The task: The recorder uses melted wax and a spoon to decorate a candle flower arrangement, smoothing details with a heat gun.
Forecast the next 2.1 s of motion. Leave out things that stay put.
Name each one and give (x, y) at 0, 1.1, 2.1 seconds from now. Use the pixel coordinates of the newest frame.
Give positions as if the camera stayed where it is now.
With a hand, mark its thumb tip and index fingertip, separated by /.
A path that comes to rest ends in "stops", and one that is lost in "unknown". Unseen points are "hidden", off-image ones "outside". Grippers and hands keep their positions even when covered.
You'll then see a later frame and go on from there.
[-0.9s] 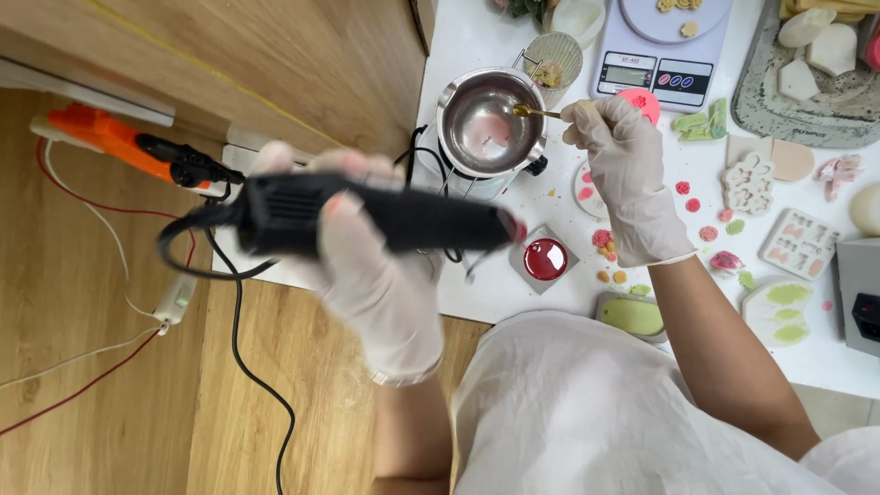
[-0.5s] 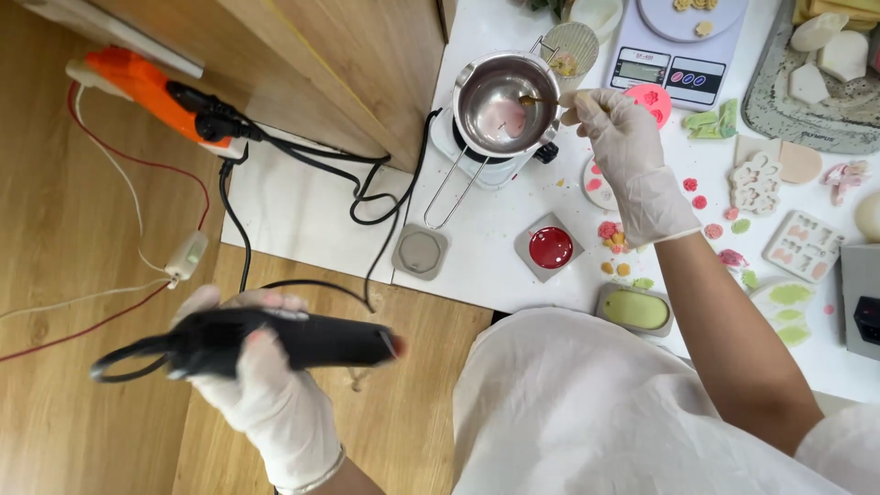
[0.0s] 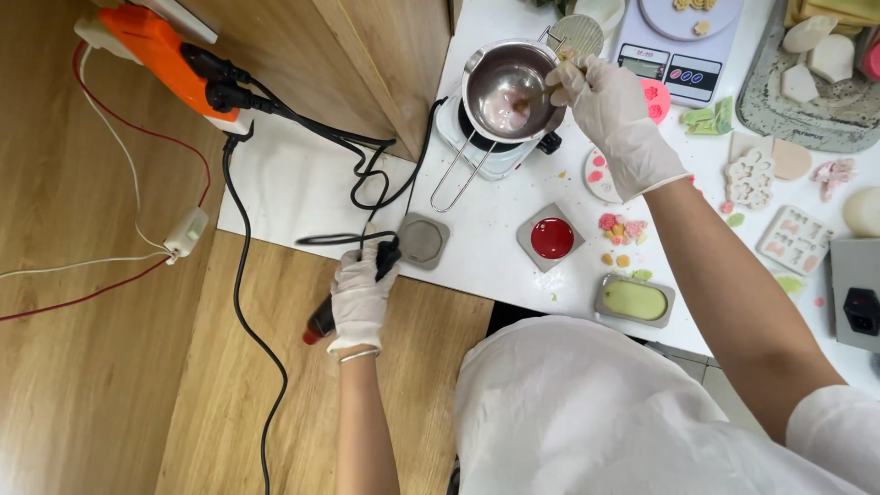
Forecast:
gold spoon: (545, 88) (573, 104) (609, 111)
steel melting pot with wire handle: (510, 94) (528, 97) (525, 97)
left hand: (396, 266)/(368, 231) (510, 169)/(497, 183) (510, 171)/(497, 181)
right hand: (568, 66)/(561, 79) (604, 75)/(592, 92) (666, 90)/(642, 103)

